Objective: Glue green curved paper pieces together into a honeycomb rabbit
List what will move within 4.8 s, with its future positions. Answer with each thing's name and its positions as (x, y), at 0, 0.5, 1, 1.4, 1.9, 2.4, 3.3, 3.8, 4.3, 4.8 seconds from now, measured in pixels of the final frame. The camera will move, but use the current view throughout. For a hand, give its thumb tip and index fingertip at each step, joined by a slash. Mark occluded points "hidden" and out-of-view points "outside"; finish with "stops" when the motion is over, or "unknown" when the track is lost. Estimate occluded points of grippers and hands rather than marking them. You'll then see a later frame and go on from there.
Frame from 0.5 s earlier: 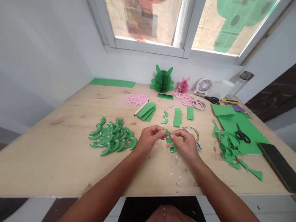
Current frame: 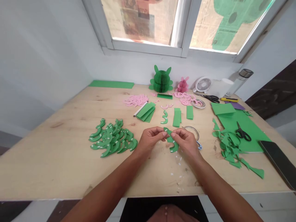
green paper honeycomb stack: (171, 139) (169, 136) (169, 136) (169, 131) (168, 131) (168, 132) (168, 132) (169, 133) (169, 132) (166, 133)
left hand: (168, 134)/(167, 135) (165, 130)/(163, 131) (166, 131)/(166, 131) (169, 136)/(170, 129) (169, 135)/(169, 130) (168, 135)/(167, 132) (165, 132)/(165, 130) (165, 132)/(165, 130) (168, 135)/(167, 129) (169, 135)/(168, 129)
right hand: (171, 134)/(171, 136) (172, 132)/(170, 137) (170, 138)/(167, 136) (170, 136)/(169, 132) (170, 137)/(168, 133) (169, 137)/(169, 132) (175, 131)/(174, 129) (176, 131)/(175, 129) (174, 132)/(173, 131) (172, 133)/(170, 131)

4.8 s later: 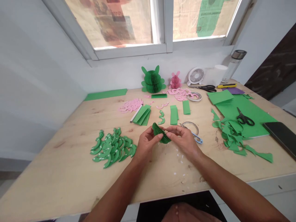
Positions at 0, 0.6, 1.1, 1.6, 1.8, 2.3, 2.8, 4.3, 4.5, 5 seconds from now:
green paper honeycomb stack: (161, 133) (163, 133) (164, 133) (166, 131) (166, 131) (164, 133) (162, 135) (164, 141) stops
left hand: (163, 135)/(163, 129) (164, 136)/(164, 129) (165, 137)/(164, 130) (164, 137)/(164, 129) (162, 136)/(164, 129) (156, 130)/(159, 125) (160, 135)/(159, 126) (163, 135)/(162, 127) (163, 136)/(161, 125) (163, 136)/(165, 133)
right hand: (166, 133)/(166, 131) (169, 130)/(168, 129) (170, 128)/(169, 128) (171, 128)/(170, 128) (171, 128)/(169, 128) (169, 130)/(167, 130) (167, 131)/(166, 131) (165, 136)/(164, 137) stops

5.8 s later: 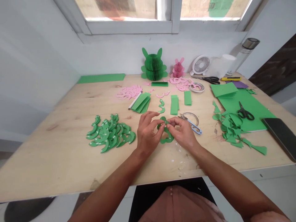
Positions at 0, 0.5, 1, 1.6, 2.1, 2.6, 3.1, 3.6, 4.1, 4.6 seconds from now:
green paper honeycomb stack: (166, 130) (166, 131) (166, 130) (166, 131) (168, 129) (173, 122) (177, 118) (175, 120) (172, 120) (168, 121)
left hand: (163, 124)/(165, 123) (163, 124)/(165, 124) (163, 123)/(165, 124) (161, 123)/(163, 125) (163, 126)/(165, 128) (167, 134)/(167, 138) (167, 132)/(167, 137) (167, 125)/(169, 123) (171, 132)/(171, 125) (173, 131)/(171, 132)
right hand: (168, 126)/(165, 125) (168, 126)/(165, 127) (168, 126)/(165, 126) (167, 126)/(164, 127) (169, 124)/(167, 124) (175, 117)/(173, 118) (180, 113)/(178, 113) (177, 115)/(176, 115) (177, 116)/(175, 116) (173, 118)/(172, 117)

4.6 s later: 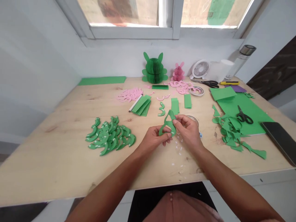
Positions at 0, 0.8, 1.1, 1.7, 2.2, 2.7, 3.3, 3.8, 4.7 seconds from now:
green paper honeycomb stack: (169, 124) (162, 120) (161, 120) (161, 120) (161, 121) (162, 120) (160, 118) (159, 116) (164, 121)
left hand: (174, 134)/(171, 135) (167, 129)/(166, 131) (167, 129)/(166, 132) (166, 129)/(166, 132) (167, 129)/(167, 131) (166, 129)/(166, 129) (165, 127)/(163, 126) (165, 126)/(163, 126) (159, 120)/(164, 121)
right hand: (174, 121)/(172, 120) (169, 127)/(169, 128) (169, 127)/(169, 128) (170, 127)/(169, 127) (171, 126)/(169, 127) (169, 127)/(169, 129) (172, 125)/(172, 128) (171, 125)/(169, 128) (168, 125)/(169, 128)

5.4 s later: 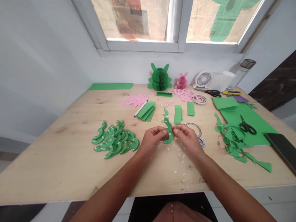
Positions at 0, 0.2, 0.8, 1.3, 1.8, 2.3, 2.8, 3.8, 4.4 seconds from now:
green paper honeycomb stack: (168, 131) (171, 133) (172, 136) (172, 138) (173, 139) (174, 139) (172, 138) (173, 131) (176, 129)
left hand: (169, 131)/(168, 134) (172, 134)/(171, 137) (172, 134)/(172, 137) (174, 138)/(172, 142) (176, 144)/(171, 147) (177, 145)/(172, 148) (174, 137)/(173, 143) (176, 141)/(173, 140) (173, 137)/(171, 141)

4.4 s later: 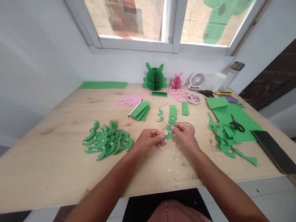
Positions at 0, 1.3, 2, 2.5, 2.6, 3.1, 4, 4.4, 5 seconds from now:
green paper honeycomb stack: (170, 128) (161, 127) (162, 127) (164, 129) stops
left hand: (167, 136)/(165, 140) (161, 129)/(159, 132) (163, 131)/(163, 133) (165, 132)/(165, 134) (165, 132)/(165, 133) (165, 133)/(165, 134) stops
right hand: (170, 127)/(170, 130) (166, 133)/(166, 136) (166, 134)/(166, 134) (168, 133)/(168, 135) stops

